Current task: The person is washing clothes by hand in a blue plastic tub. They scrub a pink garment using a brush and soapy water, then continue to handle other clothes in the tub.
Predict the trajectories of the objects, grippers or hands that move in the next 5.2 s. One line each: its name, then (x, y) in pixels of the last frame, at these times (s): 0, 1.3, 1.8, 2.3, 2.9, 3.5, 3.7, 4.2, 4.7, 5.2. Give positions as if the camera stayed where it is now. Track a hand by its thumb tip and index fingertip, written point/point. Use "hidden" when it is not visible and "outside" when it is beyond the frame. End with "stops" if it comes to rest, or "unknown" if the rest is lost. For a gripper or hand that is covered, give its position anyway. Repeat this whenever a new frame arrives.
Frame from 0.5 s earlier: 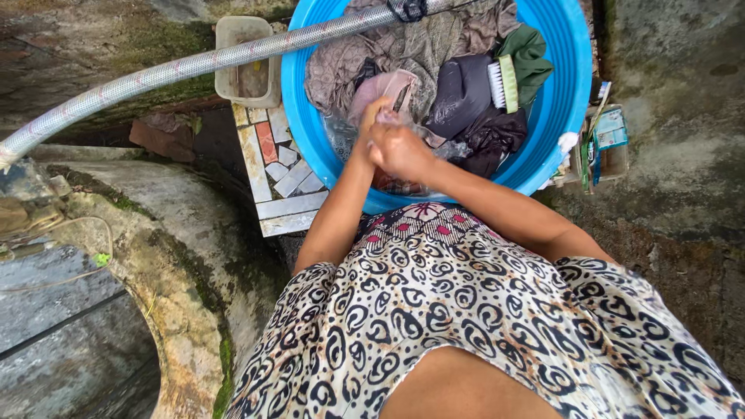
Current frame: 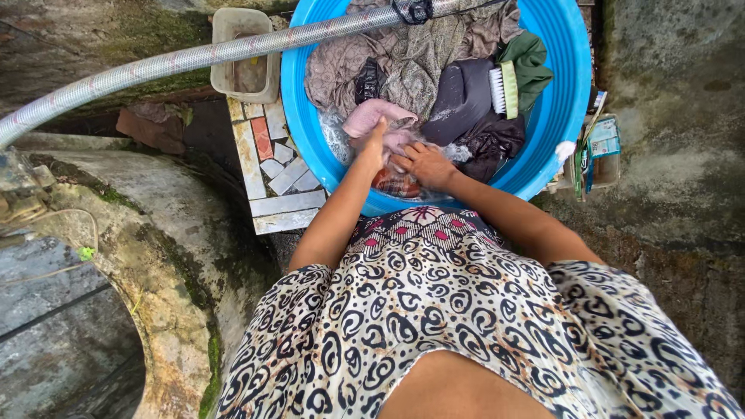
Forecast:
pink garment: (382, 126) (413, 91) (386, 138) (401, 124) (408, 116) (396, 101) (400, 133) (402, 139) (412, 158) (397, 122)
left hand: (383, 117)/(391, 126) (441, 143)/(430, 105) (366, 75)/(393, 84) (396, 79)/(409, 80) (389, 78)/(404, 78) (386, 73)/(399, 89) (397, 88)/(405, 99) (396, 151)/(399, 147) (398, 148)/(400, 146) (385, 118)/(384, 100)
right hand: (408, 176)/(399, 155) (416, 93)/(408, 38) (369, 154)/(369, 146) (403, 76)/(403, 86) (415, 74)/(405, 77) (389, 77)/(397, 95) (383, 99)/(392, 113) (403, 175)/(402, 159) (401, 147)/(400, 139) (410, 90)/(414, 103)

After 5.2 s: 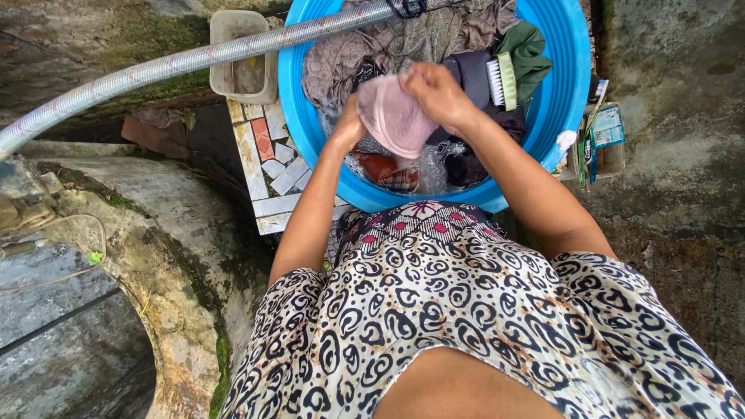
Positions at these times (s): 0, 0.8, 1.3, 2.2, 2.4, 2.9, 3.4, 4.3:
pink garment: (393, 114) (407, 108) (408, 90) (427, 86) (409, 72) (437, 81) (405, 67) (391, 74)
left hand: (382, 111)/(380, 94) (371, 119)/(372, 127) (401, 76)/(420, 81) (440, 114)/(429, 63) (432, 106)/(428, 75) (435, 113)/(444, 104) (440, 91)/(431, 75) (425, 91)/(409, 68)
right hand: (403, 80)/(408, 93) (403, 90)/(414, 73) (389, 106)/(400, 101) (427, 44)/(439, 53) (421, 51)/(434, 47) (409, 92)/(427, 62) (370, 65)/(395, 72) (379, 65)/(382, 67)

